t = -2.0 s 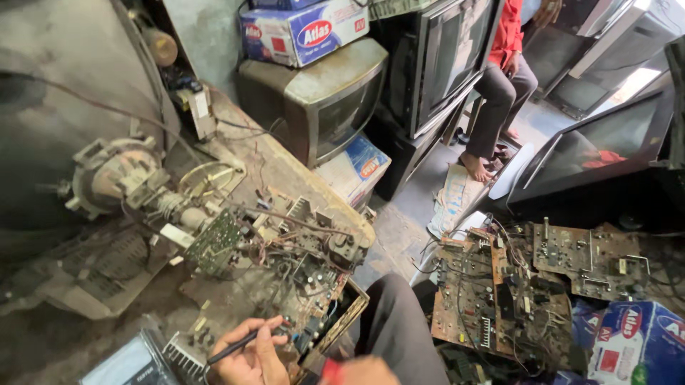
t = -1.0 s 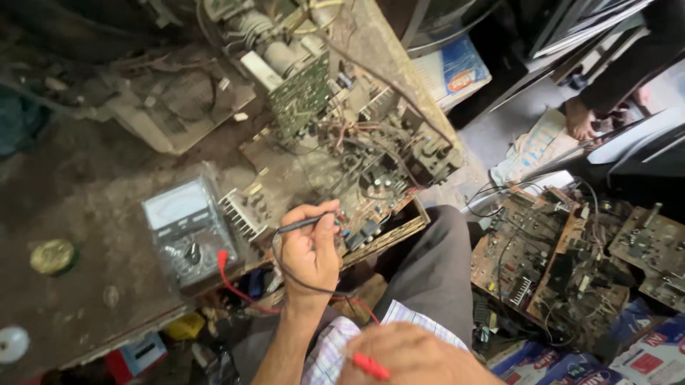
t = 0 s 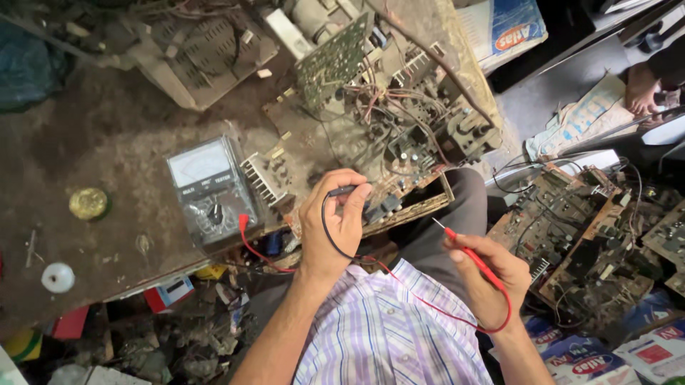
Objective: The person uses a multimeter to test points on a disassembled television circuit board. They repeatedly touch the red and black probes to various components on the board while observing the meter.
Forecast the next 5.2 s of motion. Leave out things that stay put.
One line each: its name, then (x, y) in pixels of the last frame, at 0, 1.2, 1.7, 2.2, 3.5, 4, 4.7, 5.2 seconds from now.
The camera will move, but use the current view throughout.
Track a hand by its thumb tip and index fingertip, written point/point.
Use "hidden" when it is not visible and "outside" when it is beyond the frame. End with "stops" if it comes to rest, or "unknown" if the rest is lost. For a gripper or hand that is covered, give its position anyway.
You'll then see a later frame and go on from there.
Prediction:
black multimeter probe: (344, 190) (363, 166) (362, 163) (362, 160) (362, 161) (363, 164) (359, 155) (357, 151)
red multimeter probe: (474, 257) (453, 246) (442, 221) (437, 216) (432, 216) (431, 220) (495, 233) (509, 242)
left hand: (366, 184)/(361, 178) (384, 167)/(373, 164) (381, 166)/(372, 162) (380, 163)/(373, 160) (381, 165)/(376, 161) (379, 167)/(374, 164) (383, 162)/(371, 159) (380, 157)/(371, 154)
right hand: (458, 251)/(460, 238) (436, 242)/(441, 233) (421, 209)/(430, 206) (417, 205)/(424, 203) (414, 202)/(422, 203) (411, 204)/(418, 204) (490, 211)/(492, 204) (508, 218)/(499, 204)

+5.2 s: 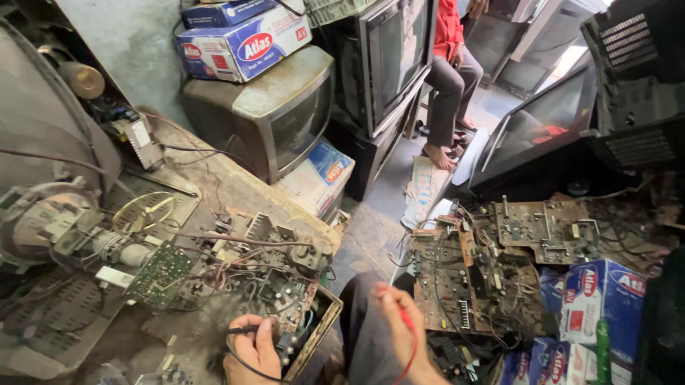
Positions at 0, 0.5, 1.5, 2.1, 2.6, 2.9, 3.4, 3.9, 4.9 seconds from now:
black multimeter probe: (244, 329) (245, 356) (237, 330) (225, 355) (204, 365) (231, 348) (238, 347) stops
red multimeter probe: (404, 314) (407, 268) (308, 362) (326, 318) (295, 325) (296, 356) (301, 355) (304, 355) (366, 318)
left hand: (266, 322)/(259, 323) (260, 344)/(258, 341) (254, 322)/(255, 317) (245, 337)/(248, 329) (222, 343)/(217, 340) (252, 327)/(248, 324) (261, 328)/(256, 324) (262, 330)/(259, 324) (257, 330)/(252, 326)
right hand: (389, 298)/(379, 291) (410, 253)/(394, 251) (288, 350)/(260, 346) (290, 310)/(273, 311) (271, 328)/(261, 317) (271, 355)/(259, 344) (275, 358)/(264, 343) (278, 357)/(267, 344) (365, 303)/(354, 302)

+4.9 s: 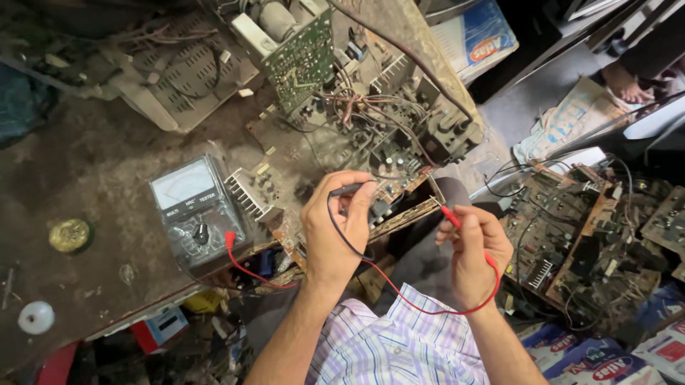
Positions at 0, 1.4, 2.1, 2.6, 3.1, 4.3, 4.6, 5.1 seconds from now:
red multimeter probe: (464, 233) (430, 222) (431, 230) (426, 231) (428, 237) (440, 229) stops
right hand: (473, 219)/(459, 212) (412, 212)/(414, 203) (412, 219)/(415, 211) (409, 220)/(411, 211) (409, 226)/(412, 217) (420, 223)/(426, 214) stops

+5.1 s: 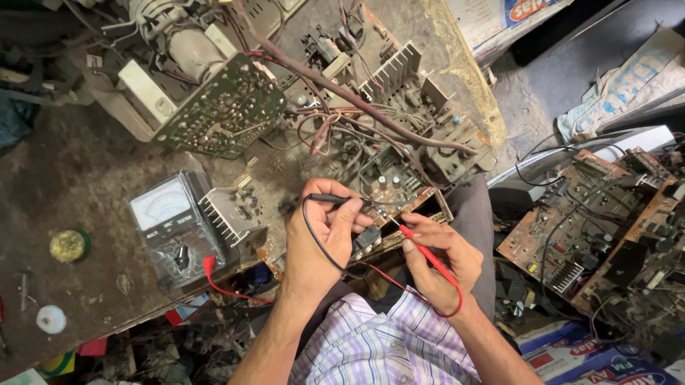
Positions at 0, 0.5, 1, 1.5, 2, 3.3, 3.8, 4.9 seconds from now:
black multimeter probe: (333, 199) (332, 199) (332, 199) (331, 204) (320, 205) (308, 221) (330, 227) (329, 220)
red multimeter probe: (429, 256) (426, 247) (420, 251) (414, 258) (406, 267) (397, 281) (426, 278) (424, 276)
left hand: (354, 200)/(351, 195) (354, 200)/(351, 196) (354, 201)/(349, 196) (348, 208)/(344, 202) (341, 211)/(335, 205) (330, 224)/(325, 218) (351, 229)/(345, 223) (353, 219)/(348, 217)
right hand: (409, 239)/(418, 239) (405, 230)/(414, 234) (402, 233)/(411, 236) (398, 241)/(402, 242) (390, 248)/(393, 251) (382, 265)/(382, 261) (411, 257)/(413, 255) (406, 257)/(414, 261)

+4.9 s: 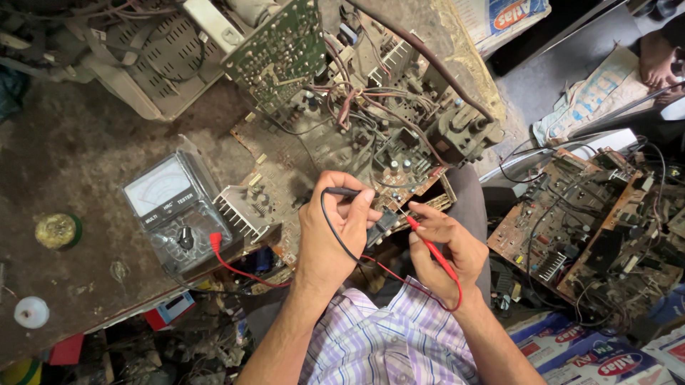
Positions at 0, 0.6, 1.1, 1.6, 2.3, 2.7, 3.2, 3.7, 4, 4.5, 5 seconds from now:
black multimeter probe: (344, 191) (344, 191) (344, 193) (345, 193) (346, 193) (351, 193) (358, 192) (349, 199) (346, 208) (404, 325) (417, 333)
red multimeter probe: (432, 247) (432, 247) (431, 245) (430, 244) (429, 241) (432, 242) (433, 241) (423, 249) (418, 262) (446, 337) (401, 337)
left hand: (368, 190)/(361, 189) (369, 190)/(362, 189) (369, 193)/(362, 192) (370, 194)/(363, 193) (371, 193)/(364, 191) (371, 193)/(362, 188) (377, 197)/(367, 190) (370, 204)/(360, 197) (366, 208)/(357, 201) (420, 329)/(429, 284) (392, 313)/(397, 291)
right hand: (414, 230)/(422, 233) (415, 229)/(422, 230) (413, 226)/(421, 228) (410, 224)/(418, 225) (410, 223)/(418, 224) (409, 221)/(416, 224) (413, 221)/(418, 223) (406, 234)/(410, 231) (398, 241)/(403, 237) (419, 299)/(413, 284) (394, 358)/(419, 307)

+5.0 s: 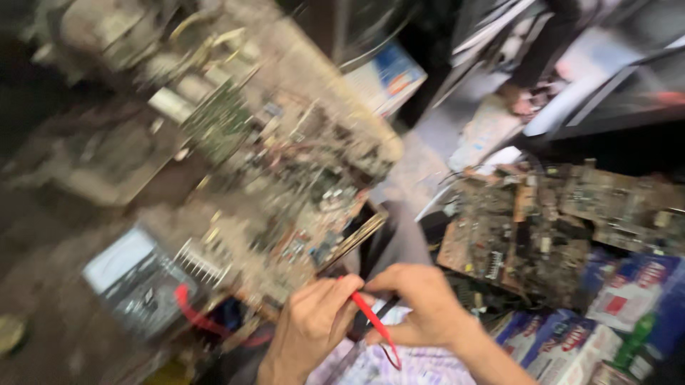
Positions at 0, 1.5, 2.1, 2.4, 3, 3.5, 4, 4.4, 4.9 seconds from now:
black multimeter probe: (383, 310) (403, 239) (388, 236) (378, 230) (373, 230) (372, 232) (387, 230) (383, 226) (378, 230)
red multimeter probe: (369, 315) (297, 214) (297, 215) (297, 215) (298, 215) (299, 216) (306, 212) stops
left hand: (357, 299)/(354, 276) (312, 211)/(309, 207) stops
right hand: (371, 340)/(378, 287) (384, 239)/(386, 232) (373, 236)/(378, 228) (366, 232)/(375, 225) (359, 230)/(365, 224) stops

